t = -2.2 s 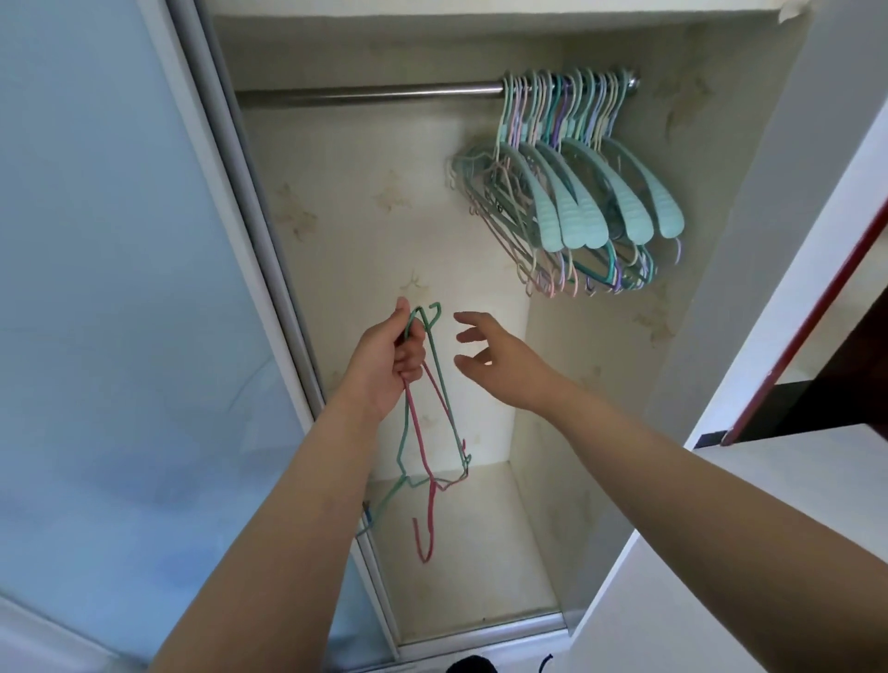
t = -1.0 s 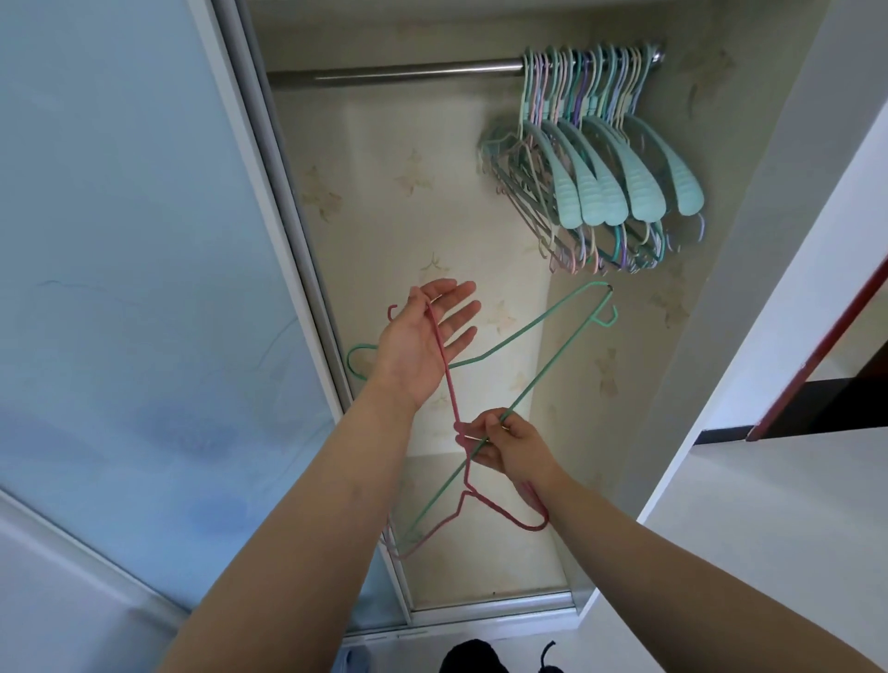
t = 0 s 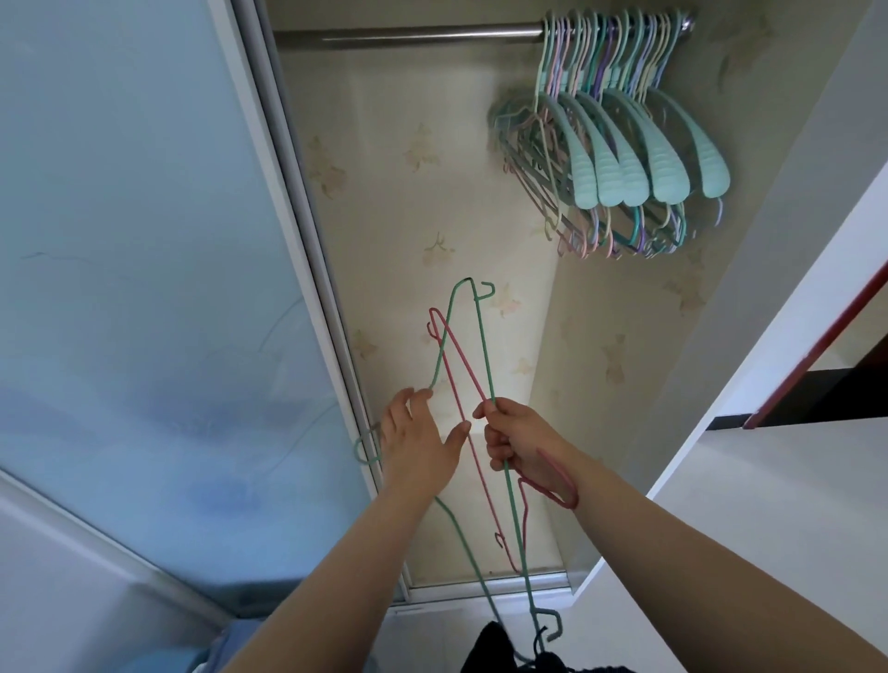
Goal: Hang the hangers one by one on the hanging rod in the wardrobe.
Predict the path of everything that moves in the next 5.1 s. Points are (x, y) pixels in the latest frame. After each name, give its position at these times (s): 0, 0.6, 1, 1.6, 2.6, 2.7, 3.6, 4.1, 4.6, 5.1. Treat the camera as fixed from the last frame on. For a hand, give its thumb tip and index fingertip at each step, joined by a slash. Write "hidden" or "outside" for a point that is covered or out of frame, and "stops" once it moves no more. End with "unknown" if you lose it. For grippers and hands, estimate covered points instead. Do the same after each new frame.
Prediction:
red wire hanger: (486, 444) (515, 434) (471, 411) (486, 291) (506, 266) (505, 261) (530, 156) (527, 144) stops
green wire hanger: (476, 458) (502, 403) (445, 386) (425, 349) (432, 351) (426, 362) (399, 292) (398, 266) (435, 143) (472, 152)
left hand: (463, 421)/(428, 392) (518, 450)/(531, 453) (467, 407)/(477, 419) (421, 362)/(426, 400) (426, 384)/(448, 405) (424, 395)/(443, 416) (395, 299)/(430, 335) (423, 269)/(444, 294) (439, 285)/(449, 291) (435, 290)/(452, 289)
right hand: (485, 406)/(476, 419) (500, 361)/(487, 366) (491, 491)/(506, 456) (514, 342)/(521, 361) (520, 332)/(553, 325) (522, 326)/(550, 324) (537, 171)/(533, 197) (466, 291)/(444, 318) (501, 208)/(504, 209) (528, 230)/(538, 215)

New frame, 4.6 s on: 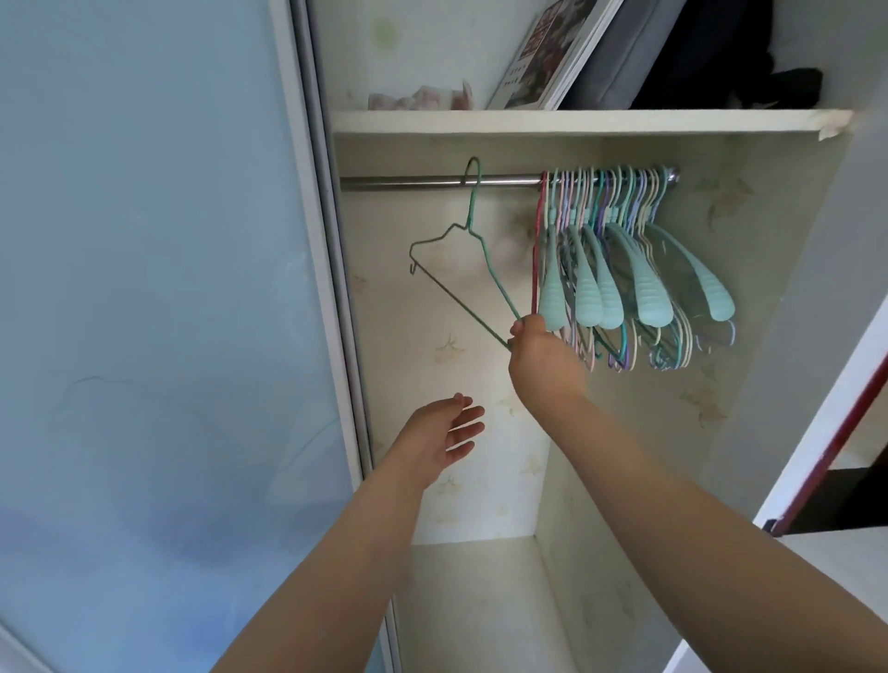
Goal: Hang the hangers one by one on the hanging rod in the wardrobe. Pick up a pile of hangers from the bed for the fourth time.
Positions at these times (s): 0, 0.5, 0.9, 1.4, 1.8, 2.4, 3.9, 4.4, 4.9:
green wire hanger: (469, 278) (498, 281) (539, 297) (567, 299) hidden hidden hidden hidden hidden
left hand: (464, 398)/(474, 404) (460, 403)/(476, 402) (490, 433)/(507, 436) (732, 640)/(734, 651) outside unknown
right hand: (525, 330)/(527, 329) (548, 347)/(556, 331) (570, 375)/(583, 379) outside unknown

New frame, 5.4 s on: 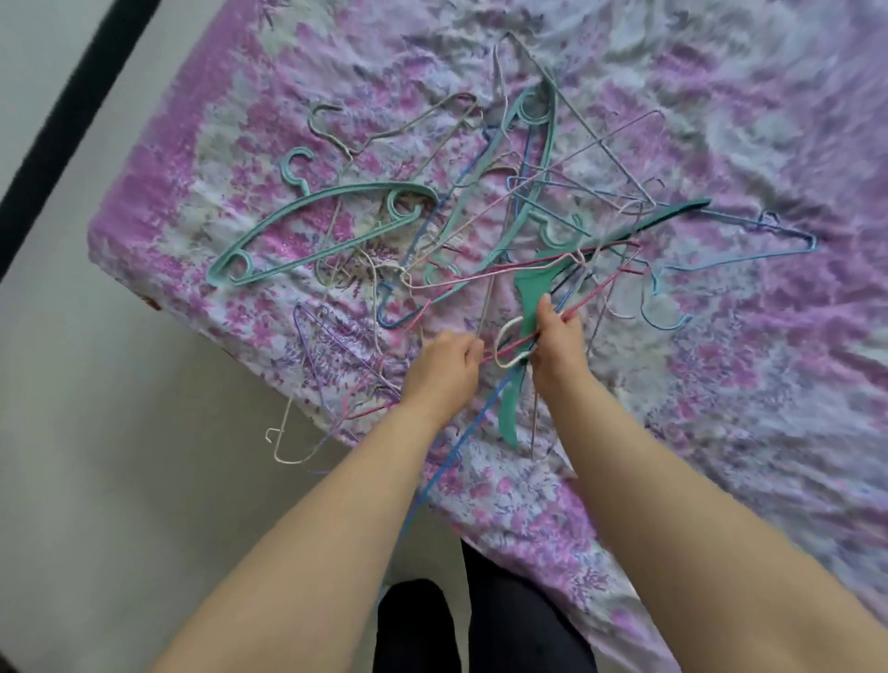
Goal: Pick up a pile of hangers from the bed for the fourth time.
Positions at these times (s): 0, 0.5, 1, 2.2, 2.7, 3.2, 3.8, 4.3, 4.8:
bunch of assorted hangers: (527, 298) (525, 243) (519, 263) hidden hidden hidden hidden hidden hidden
light blue wire hanger: hidden hidden hidden hidden hidden hidden hidden (320, 368) (374, 480)
left hand: (475, 340)/(469, 361) (500, 275)/(455, 262) (542, 306)/(502, 300) (530, 332)/(565, 308) (99, 69)/(197, 121) unknown
right hand: (538, 299)/(540, 302) (527, 249)/(527, 266) (532, 266)/(501, 283) (400, 274)/(469, 233) (604, 261)/(613, 232) (459, 417)/(543, 307) (333, 393)/(338, 372) (333, 457)/(340, 390) (299, 372)/(313, 382)

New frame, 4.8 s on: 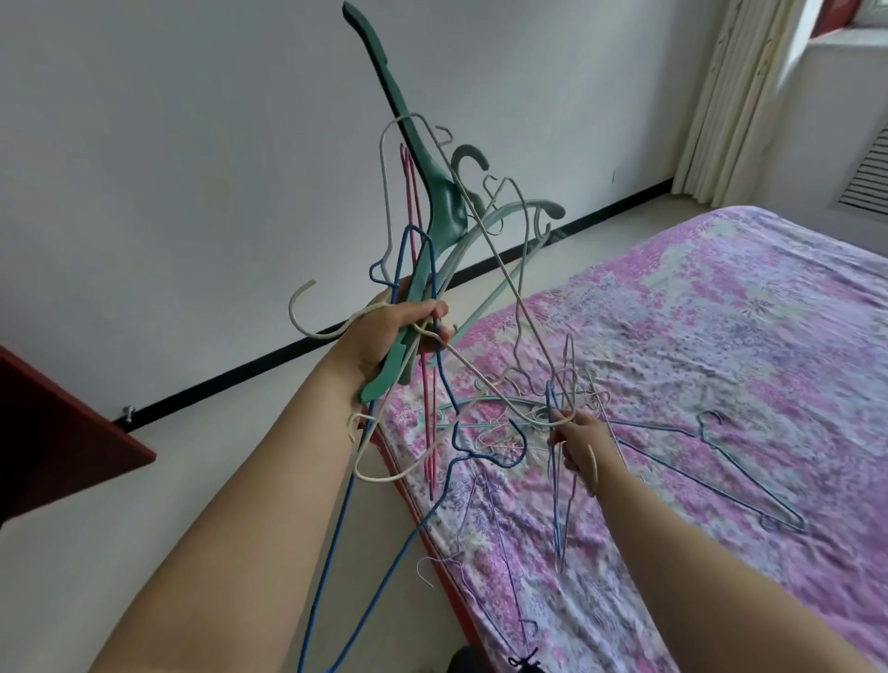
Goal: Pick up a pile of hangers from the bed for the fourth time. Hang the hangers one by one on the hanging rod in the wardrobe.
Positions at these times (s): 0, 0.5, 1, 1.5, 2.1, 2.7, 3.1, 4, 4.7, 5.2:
bunch of assorted hangers: (420, 326) (261, 398) outside hidden hidden hidden hidden hidden hidden hidden
white wire hanger: (572, 430) (474, 442) (264, 590) hidden hidden hidden hidden hidden hidden hidden
light blue wire hanger: (555, 465) (471, 502) (273, 634) outside hidden hidden hidden hidden hidden hidden
white wire hanger: (451, 284) (290, 356) outside hidden hidden hidden hidden hidden hidden hidden
left hand: (441, 307)/(445, 319) (277, 377)/(280, 386) outside unknown
right hand: (556, 412)/(551, 422) (465, 436)/(456, 458) (245, 543)/(241, 577) outside unknown

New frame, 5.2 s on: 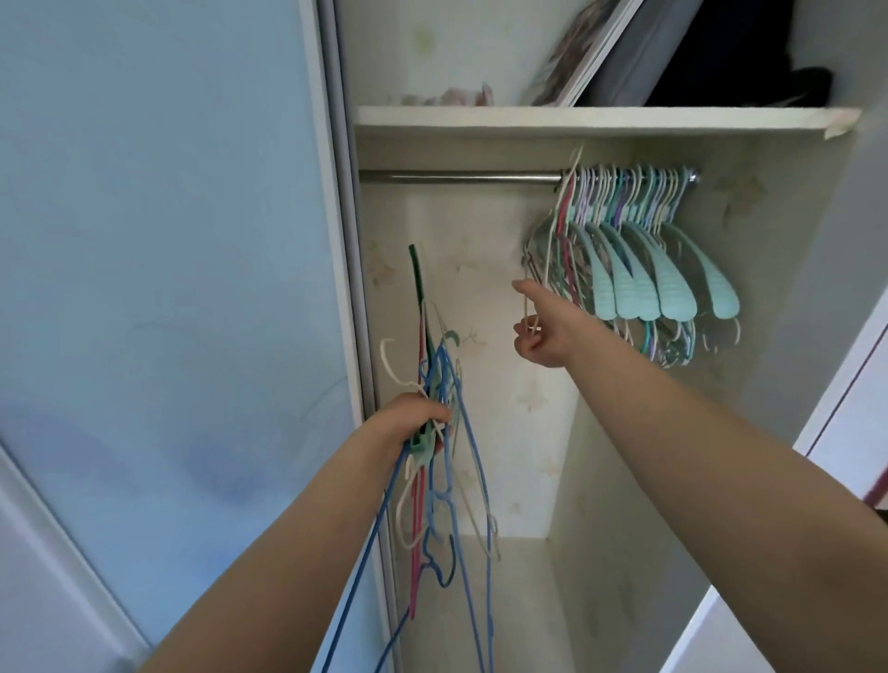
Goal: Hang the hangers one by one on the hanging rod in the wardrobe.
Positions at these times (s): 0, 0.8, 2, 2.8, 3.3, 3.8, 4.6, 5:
bunch of assorted hangers: (430, 427) (419, 409) (442, 404) (432, 393) (423, 385) (428, 389) (439, 457) (434, 470)
white wire hanger: (544, 264) (540, 283) (545, 292) stops
light blue wire hanger: (466, 506) (468, 484) (542, 445) (504, 288) (520, 257) (485, 364) (464, 510) (460, 545)
white wire hanger: hidden hidden (463, 402) (454, 401) (447, 399) (454, 390) (463, 446) (467, 469)
left hand: (448, 418)/(446, 428) (437, 403)/(436, 418) (457, 384)/(460, 398) (448, 389)/(445, 391) (441, 380)/(437, 378) (452, 375)/(445, 373) (445, 463)/(455, 460) (442, 477)/(457, 462)
right hand: (504, 286)/(516, 318) (538, 291)/(538, 324) (572, 543)/(586, 528) (529, 329)/(522, 356) (537, 255)/(530, 282) (502, 399)/(539, 399) (547, 486)/(569, 469) (569, 506)/(591, 528)

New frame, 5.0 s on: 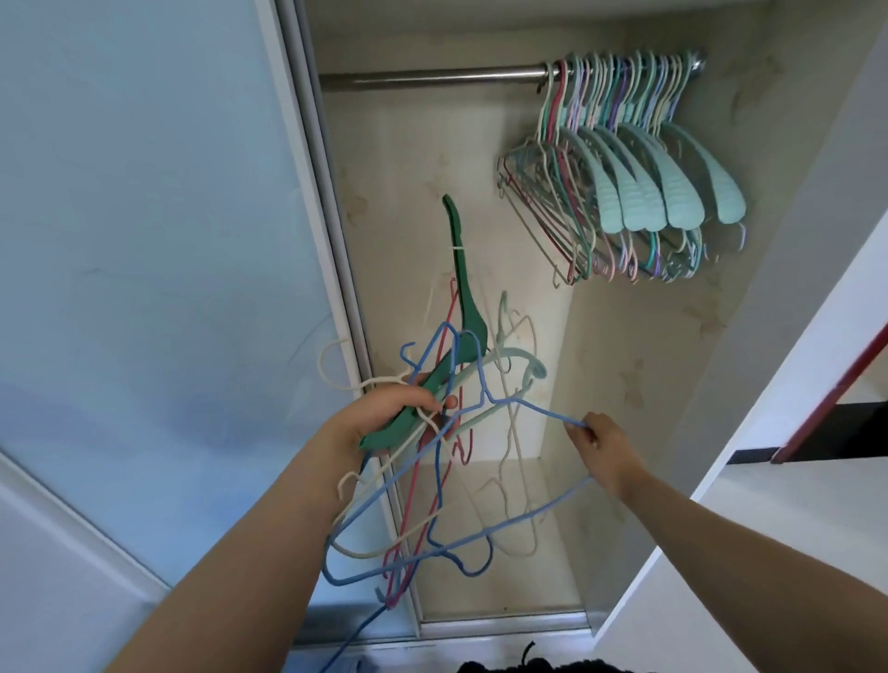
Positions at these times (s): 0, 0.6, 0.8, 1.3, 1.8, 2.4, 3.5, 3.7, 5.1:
bunch of assorted hangers: (434, 402) (454, 407) (443, 411) (429, 405) (434, 359) (436, 354) (449, 380) (441, 379) (423, 385)
light blue wire hanger: (465, 472) (536, 405) (527, 344) (515, 231) (502, 157) (545, 201) stops
white wire hanger: (467, 399) (475, 434) (478, 446) (471, 430) (473, 380) (477, 371) (481, 295) (509, 278) (518, 200)
left hand: (443, 408)/(457, 393) (467, 425)/(473, 413) (457, 423)/(453, 423) (439, 407)/(441, 412) (444, 353)/(449, 359) (455, 346)/(455, 351) (463, 386)/(466, 370) (457, 381)/(461, 369) (443, 380)/(443, 359)
right hand: (568, 426)/(590, 444) (621, 424)/(651, 447) (601, 392)/(618, 423) (595, 313)/(572, 323) (556, 185)/(546, 151) (514, 297)/(551, 264) (526, 384)/(557, 344) (549, 354)/(547, 377) (462, 302)/(463, 317)

